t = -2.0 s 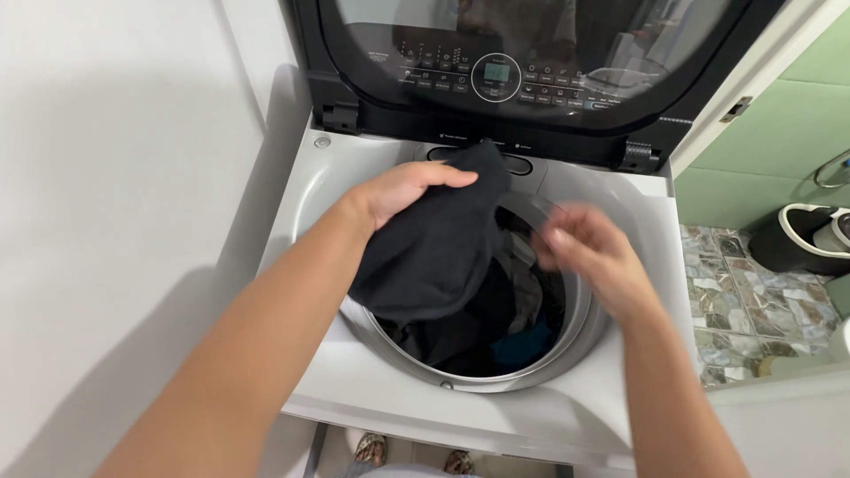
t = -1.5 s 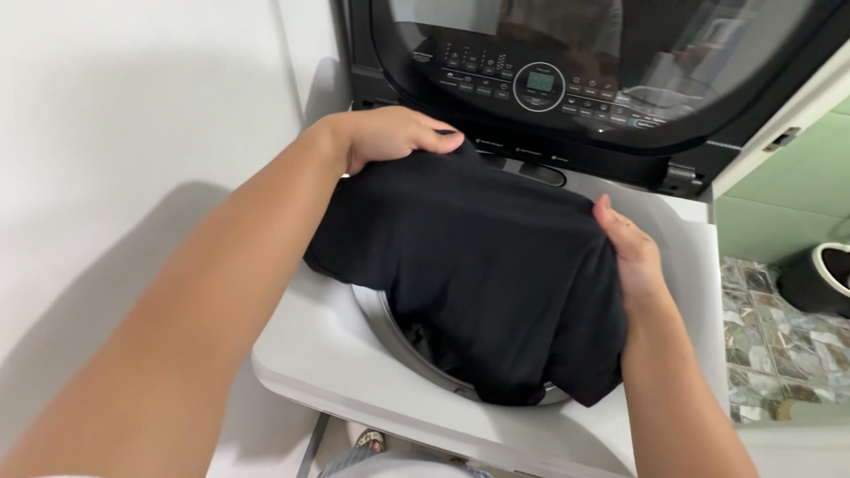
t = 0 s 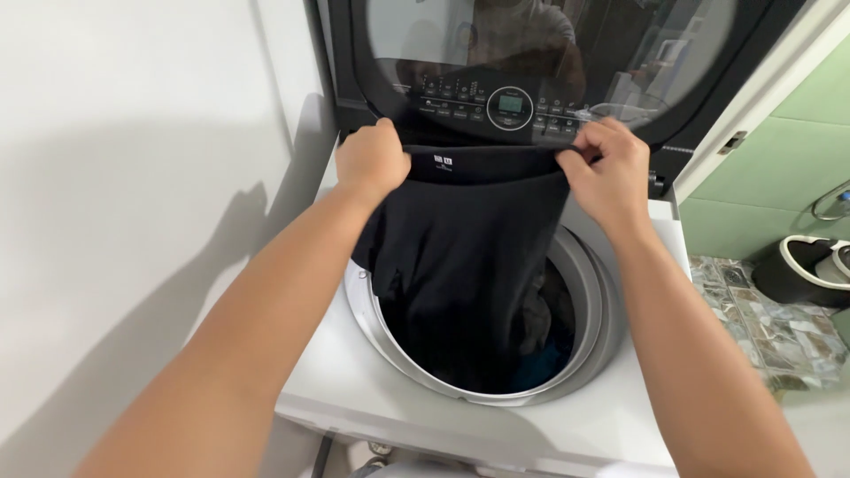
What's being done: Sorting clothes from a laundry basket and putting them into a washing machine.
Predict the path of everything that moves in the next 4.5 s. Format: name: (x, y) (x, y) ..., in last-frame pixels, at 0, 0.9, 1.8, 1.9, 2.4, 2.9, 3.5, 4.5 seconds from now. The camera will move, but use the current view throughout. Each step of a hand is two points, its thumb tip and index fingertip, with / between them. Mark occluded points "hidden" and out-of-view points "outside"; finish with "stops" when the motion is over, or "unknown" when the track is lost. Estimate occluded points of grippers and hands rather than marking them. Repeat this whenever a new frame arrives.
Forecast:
plain black T-shirt: (462, 252) (493, 251) (456, 266) (466, 261) (458, 239) (465, 212) (467, 263) (471, 255)
left hand: (393, 150)/(385, 141) (346, 203)/(348, 173) (296, 238)/(380, 223) (349, 251)/(398, 236) (408, 243)/(402, 224) (326, 213)/(370, 207) (370, 236)/(394, 239) (396, 255)/(394, 229)
right hand: (568, 153)/(577, 155) (660, 157)/(656, 154) (601, 247)/(568, 243) (626, 242)/(590, 236) (574, 258)/(549, 237) (690, 242)/(651, 224) (607, 286)/(608, 285) (599, 275)/(605, 276)

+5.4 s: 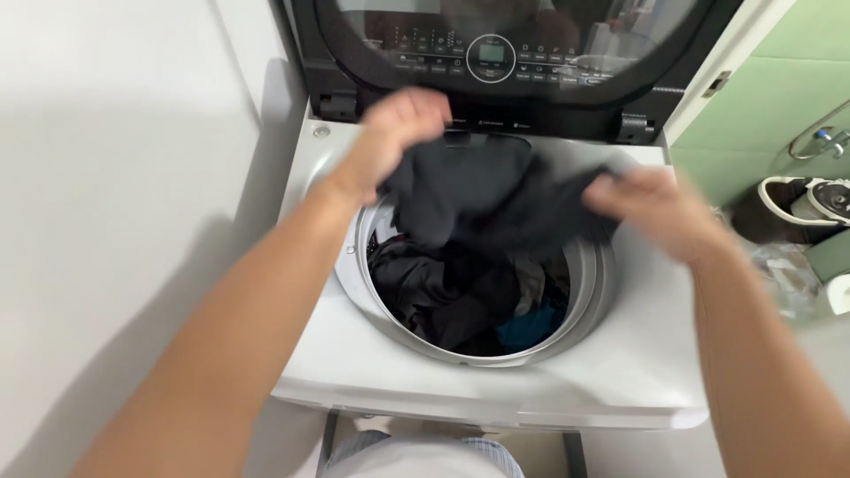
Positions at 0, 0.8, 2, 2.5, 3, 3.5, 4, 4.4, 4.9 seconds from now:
plain black T-shirt: (491, 197) (455, 250) (467, 277) stops
left hand: (428, 133)/(436, 121) (443, 300)/(439, 269) (458, 263)/(458, 255) (632, 361)/(621, 353) outside outside outside outside outside
right hand: (601, 201)/(603, 198) (466, 313)/(480, 276) (487, 287)/(505, 269) (631, 443)/(633, 434) outside outside outside outside outside

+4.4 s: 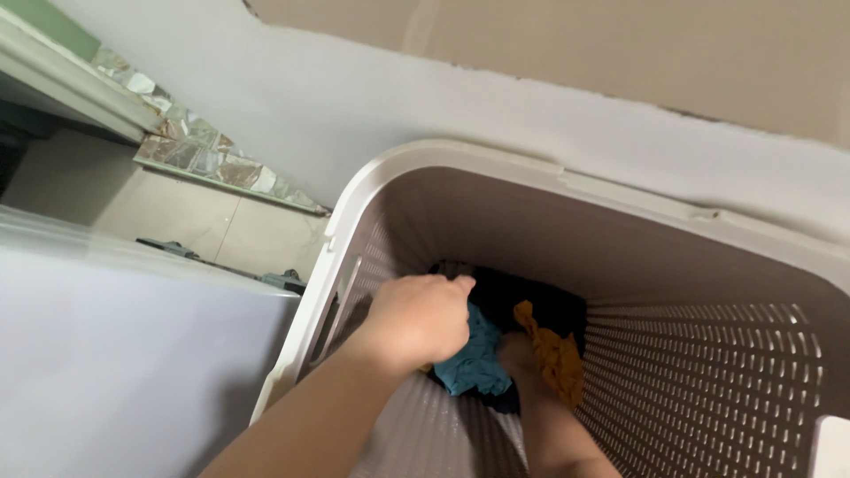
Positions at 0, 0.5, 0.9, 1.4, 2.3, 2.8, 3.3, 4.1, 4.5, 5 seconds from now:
black T-shirt with green and yellow pocket print: (511, 303) (497, 368) (501, 338) (322, 290) outside outside outside outside outside outside
left hand: (448, 316)/(463, 289) (426, 371)/(449, 312) outside/(565, 422) unknown
right hand: (494, 339)/(495, 326) (567, 372)/(561, 357) unknown

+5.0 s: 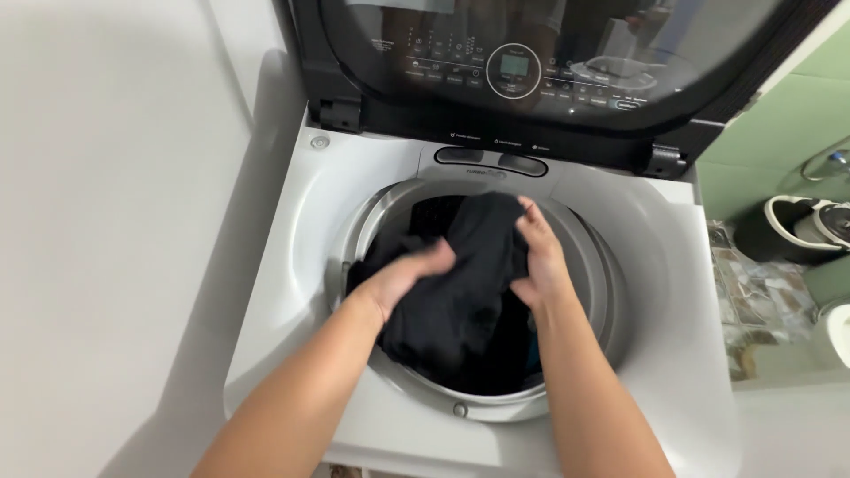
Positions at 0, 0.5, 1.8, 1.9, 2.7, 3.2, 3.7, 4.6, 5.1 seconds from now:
black T-shirt with green and yellow pocket print: (452, 285) (429, 253) (475, 245) (473, 245) (447, 297) (450, 252) (484, 269) (497, 296) (453, 240)
left hand: (430, 225)/(464, 239) (413, 221)/(445, 227) (410, 233)/(416, 233) (410, 238)/(410, 241) (451, 273)/(440, 261) (411, 216)/(419, 220) (272, 154)/(273, 153) (325, 174)/(349, 187) (318, 242)/(363, 219)
right hand: (521, 218)/(512, 200) (476, 240)/(445, 265) (693, 223)/(661, 196) (697, 227)/(666, 196) (524, 232)/(524, 255) (547, 213)/(541, 217) (764, 198)/(735, 192) (717, 228)/(691, 236) (629, 269)/(637, 256)

